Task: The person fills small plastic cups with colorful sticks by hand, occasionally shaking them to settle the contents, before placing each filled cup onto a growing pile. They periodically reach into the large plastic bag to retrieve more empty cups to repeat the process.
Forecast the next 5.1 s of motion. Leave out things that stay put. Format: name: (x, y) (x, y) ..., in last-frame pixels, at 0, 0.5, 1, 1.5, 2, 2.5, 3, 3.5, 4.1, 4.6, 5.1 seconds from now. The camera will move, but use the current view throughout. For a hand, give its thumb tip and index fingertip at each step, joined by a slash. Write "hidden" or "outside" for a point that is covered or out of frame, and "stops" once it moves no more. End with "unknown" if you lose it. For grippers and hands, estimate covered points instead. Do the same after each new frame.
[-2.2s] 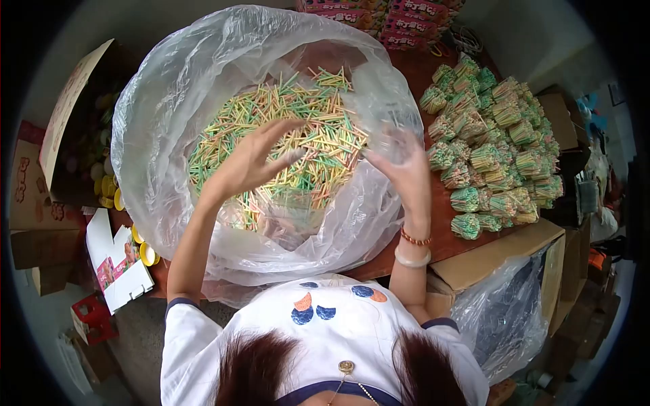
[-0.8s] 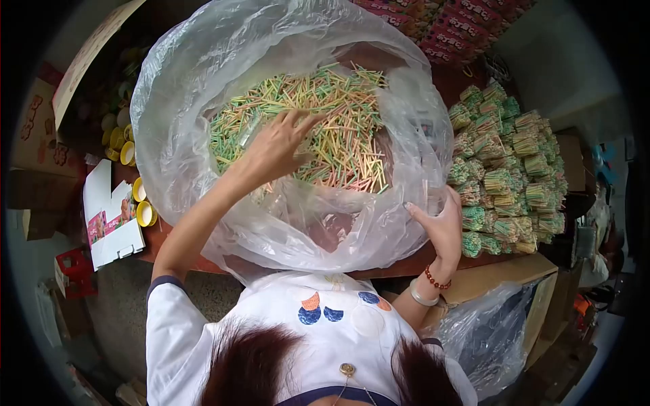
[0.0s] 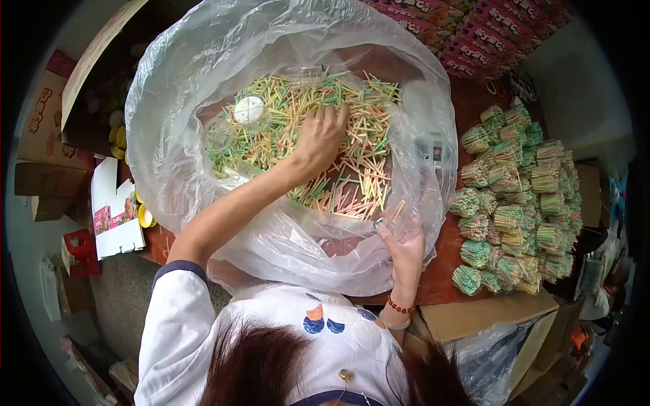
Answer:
clear plastic cup: (399, 218) (374, 183) (343, 181) (360, 178) (380, 189) (379, 191) (394, 193) (386, 201) (382, 197) (357, 191) (379, 183)
handful of colorful sticks: (323, 114) (306, 131) (323, 132) (354, 168) (380, 183) (377, 185) (394, 188) (386, 197) (383, 192) hidden hidden
handful of colorful sticks: hidden hidden hidden hidden hidden hidden hidden hidden (319, 153) (353, 160) (382, 175)
left hand: (323, 134)/(342, 102) (322, 148)/(337, 139) (351, 152)/(353, 127) (308, 163)/(321, 123) (274, 99)/(266, 95) (272, 94)/(269, 87) (156, 243)/(153, 244) (302, 186)/(347, 152) (336, 147)/(336, 143) (372, 170)/(367, 147) (282, 172)/(315, 127)
right hand: (379, 227)/(395, 207) (378, 189)/(386, 168) (316, 187)/(347, 153) (343, 186)/(366, 155) (361, 199)/(389, 174) (360, 201)/(389, 176) (374, 203)/(401, 175) (368, 211)/(399, 189) (365, 208)/(387, 174) (327, 193)/(358, 161) (356, 196)/(377, 154)

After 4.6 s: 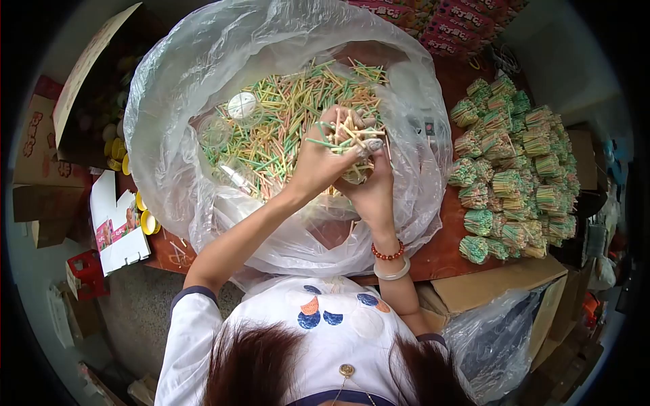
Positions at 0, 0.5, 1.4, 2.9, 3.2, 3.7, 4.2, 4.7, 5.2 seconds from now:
clear plastic cup: (356, 168) (377, 157) (387, 178) (354, 140) (367, 144) (381, 134) (360, 145) (362, 158) (362, 154)
handful of colorful sticks: (349, 136) (379, 149) (397, 167) hidden hidden hidden hidden hidden hidden
handful of colorful sticks: hidden hidden (283, 121) (302, 98) (358, 121) (382, 125) hidden hidden hidden
left hand: (369, 143)/(361, 122) (281, 159)/(309, 113) (288, 140)/(290, 113) (307, 92)/(327, 88) (385, 125)/(382, 104) (400, 94)/(396, 73) (360, 163)/(366, 117) (347, 158)/(353, 147) (313, 142)/(323, 126)
right hand: (328, 174)/(354, 140) (356, 172)/(371, 131) (413, 196)/(375, 137) (331, 156)/(356, 112) (342, 150)/(368, 101) (344, 145)/(379, 91) (335, 154)/(385, 110) (361, 180)/(392, 125) (423, 169)/(411, 150)

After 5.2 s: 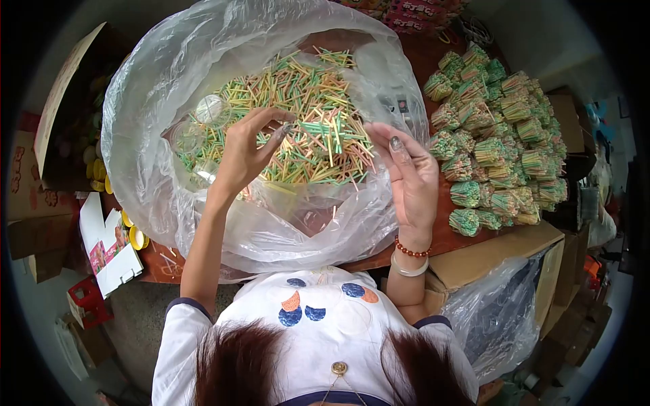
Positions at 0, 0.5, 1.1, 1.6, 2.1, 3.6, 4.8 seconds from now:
clear plastic cup: (330, 137) (350, 158) (330, 141) (329, 139) (332, 139) (441, 47) (434, 58)
clear plastic cup: (210, 110) (210, 110) (210, 110) (210, 110) (210, 110) (210, 110) (369, 121)
left hand: (281, 133)/(290, 116) (324, 159)/(345, 115) (311, 138)/(329, 121) (308, 141)/(319, 127) (304, 115)/(309, 101) (251, 129)/(261, 91) (310, 99)/(290, 78)
right hand: (395, 144)/(381, 127) (362, 170)/(388, 143) (313, 150)/(354, 107) (306, 145)/(346, 106) (317, 155)/(359, 115) (435, 51)/(445, 32) (356, 128)/(377, 104)

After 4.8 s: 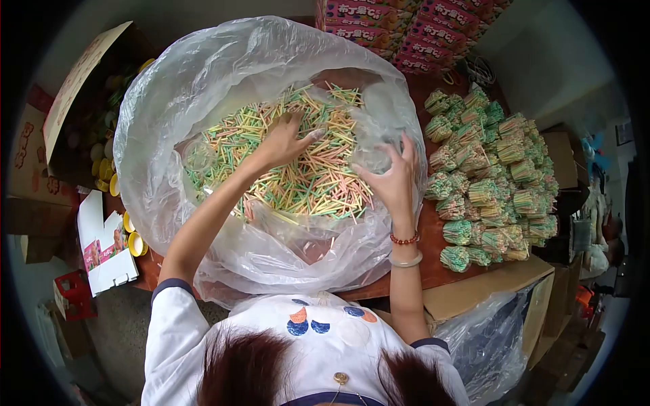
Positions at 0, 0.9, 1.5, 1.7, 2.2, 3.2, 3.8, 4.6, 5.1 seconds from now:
clear plastic cup: (372, 159) (412, 153) (342, 170) (331, 167) (337, 151) (329, 151) (323, 156) (365, 138) (333, 151)
handful of colorful sticks: hidden (328, 112) (301, 127) (309, 116) (333, 140) hidden hidden hidden hidden
handful of colorful sticks: hidden hidden hidden hidden hidden (288, 122) (310, 134) hidden hidden
left hand: (320, 134)/(302, 111) (334, 142)/(344, 106) (308, 132)/(315, 129) (328, 134)/(330, 119) (304, 133)/(316, 107) (296, 120)/(309, 116) (330, 136)/(336, 118) (285, 149)/(286, 128) (273, 118)/(280, 120)
right hand: (360, 166)/(382, 145) (413, 153)/(413, 147) (329, 179)/(348, 149) (312, 180)/(336, 148) (316, 168)/(333, 136) (319, 159)/(331, 131) (300, 172)/(318, 137) (353, 148)/(359, 119) (316, 166)/(330, 133)

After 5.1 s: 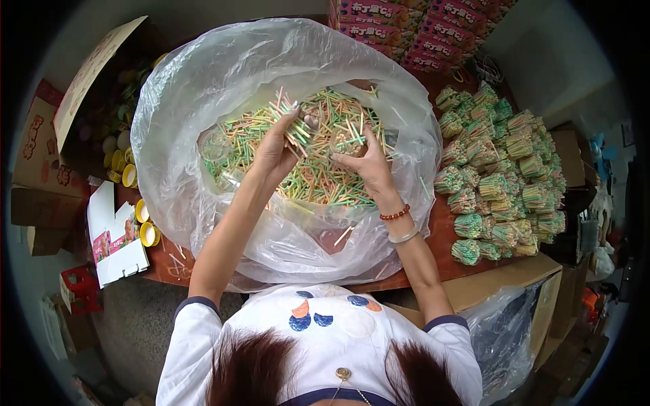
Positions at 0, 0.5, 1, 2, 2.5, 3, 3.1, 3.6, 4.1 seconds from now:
clear plastic cup: (348, 144) (342, 154) (342, 146) (354, 158) (344, 170) (350, 171) (354, 167) (360, 170) (360, 170)
handful of colorful sticks: (294, 125) (305, 120) (338, 131) hidden hidden hidden hidden hidden hidden
left hand: (293, 109)/(299, 111) (301, 102)/(311, 102) (347, 130)/(347, 120) (326, 149)/(339, 130) (345, 186)/(362, 156) (344, 187)/(350, 153) (340, 180)/(347, 164) (340, 166)/(340, 159) (331, 134)/(338, 111)
right hand: (334, 156)/(347, 126) (325, 167)/(345, 134) (317, 166)/(340, 130) (334, 157)/(363, 136) (328, 170)/(353, 144) (328, 173)/(366, 146) (332, 170)/(371, 147) (338, 176)/(378, 151) (342, 181)/(370, 152)

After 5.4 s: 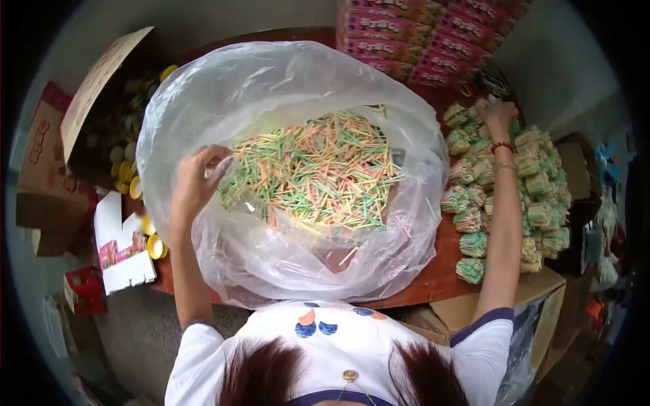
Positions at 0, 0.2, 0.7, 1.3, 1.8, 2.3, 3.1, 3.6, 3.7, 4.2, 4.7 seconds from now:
clear plastic cup: (223, 167) (227, 157) (283, 165) (354, 75) (356, 145) (336, 172) (395, 163) (370, 163) (368, 159) (345, 170) (349, 154)
handful of colorful sticks: hidden hidden hidden hidden (293, 151) (315, 123) (396, 153) hidden hidden hidden hidden
handful of colorful sticks: hidden hidden hidden hidden hidden hidden hidden (321, 127) (319, 125) (332, 139) (347, 149)
left hand: (226, 163)/(226, 151) (227, 163)/(225, 136) (283, 171)/(281, 145) (253, 174)/(294, 132) (277, 151)/(301, 126) (330, 140)/(327, 117) (308, 186)/(359, 157) (328, 143)/(327, 138) (329, 135)/(329, 134) (356, 145)/(352, 131) (348, 153)/(353, 129)
right hand: (477, 103)/(495, 108) (449, 86)/(458, 76) (277, 183)/(285, 144) (337, 82)/(354, 57) (340, 150)/(350, 128) (318, 186)/(341, 153) (377, 169)/(398, 148) (356, 171)/(375, 147) (354, 166)/(370, 141) (318, 181)/(345, 148) (328, 172)/(348, 138)

